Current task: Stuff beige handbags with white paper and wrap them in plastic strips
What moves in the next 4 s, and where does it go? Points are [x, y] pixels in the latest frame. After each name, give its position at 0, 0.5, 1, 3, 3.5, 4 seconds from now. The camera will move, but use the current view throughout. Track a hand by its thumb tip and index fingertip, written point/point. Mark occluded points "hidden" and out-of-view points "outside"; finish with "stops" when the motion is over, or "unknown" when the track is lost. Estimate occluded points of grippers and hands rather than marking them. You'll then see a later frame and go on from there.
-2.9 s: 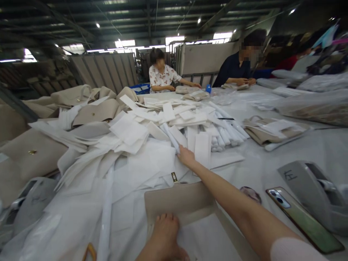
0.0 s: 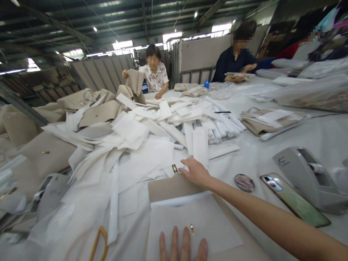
beige handbag with gold clasp: [190, 225] [190, 244] [191, 243] hidden hidden [205, 257]
right hand: [181, 171]/[180, 170] [184, 212]/[184, 212] [209, 255]/[190, 255] unknown

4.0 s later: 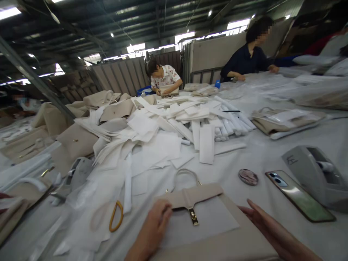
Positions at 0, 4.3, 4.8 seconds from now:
beige handbag with gold clasp: [204, 225] [178, 197] [178, 197]
small round patterned case: [248, 176] [248, 173] [238, 182]
left hand: [171, 212]/[173, 211] [167, 169]/[169, 155] [207, 194]/[216, 181]
right hand: [242, 204]/[229, 210] [241, 172]/[248, 164] unknown

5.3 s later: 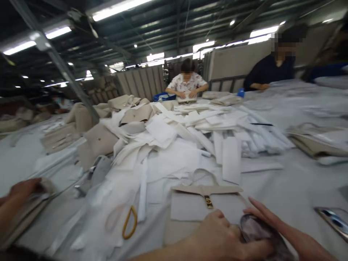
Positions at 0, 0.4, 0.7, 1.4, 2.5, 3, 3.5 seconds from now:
small round patterned case: [261, 233] [194, 203] [149, 204] [129, 188] [125, 194] hidden hidden
translucent plastic strip: hidden hidden hidden hidden [110, 189] [144, 237] [140, 253]
left hand: [254, 255]/[263, 242] [137, 222]/[132, 205] [122, 207]/[115, 195] [119, 199]/[119, 190] [117, 209]/[120, 213] unknown
right hand: [256, 248]/[246, 201] [193, 213]/[184, 177] [156, 213]/[142, 187] [134, 194]/[130, 185] [136, 203]/[139, 209] [154, 231]/[155, 241] [168, 217]/[172, 237]

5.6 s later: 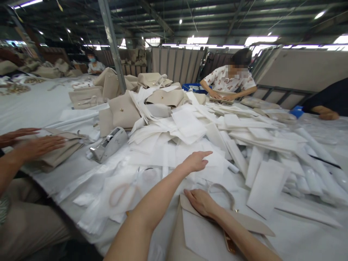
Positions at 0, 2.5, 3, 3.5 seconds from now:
beige handbag with gold clasp: [209, 236] [204, 237] [201, 222] [199, 218]
right hand: [181, 191]/[189, 203] [177, 183]/[183, 192] [180, 177]/[180, 182] [181, 176]/[181, 183]

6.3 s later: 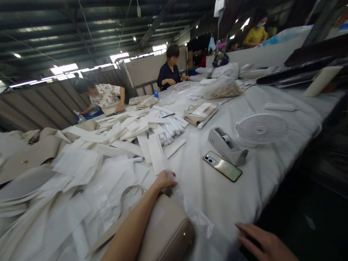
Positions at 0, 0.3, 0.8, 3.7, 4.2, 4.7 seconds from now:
beige handbag with gold clasp: [160, 228] [160, 228] [156, 226] [158, 226] [159, 227] [155, 235]
translucent plastic strip: [193, 210] [178, 194] [170, 184] [145, 184] [141, 182] [142, 178]
left hand: [176, 176]/[175, 177] [166, 167]/[163, 164] [158, 181]/[155, 185] [142, 181]/[142, 184] [140, 180]/[138, 183] [136, 178]/[135, 173]

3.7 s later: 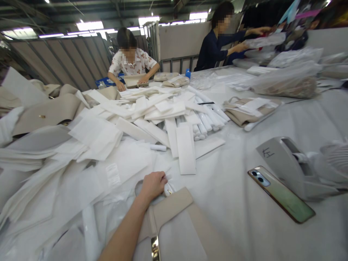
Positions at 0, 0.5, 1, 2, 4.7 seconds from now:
beige handbag with gold clasp: [174, 236] [174, 235] [171, 247] outside [165, 235]
translucent plastic strip: [170, 185] [164, 181] [169, 178] hidden hidden
left hand: [165, 179]/[163, 181] [163, 177]/[159, 178] [161, 176]/[159, 168] outside [98, 228]/[101, 216]

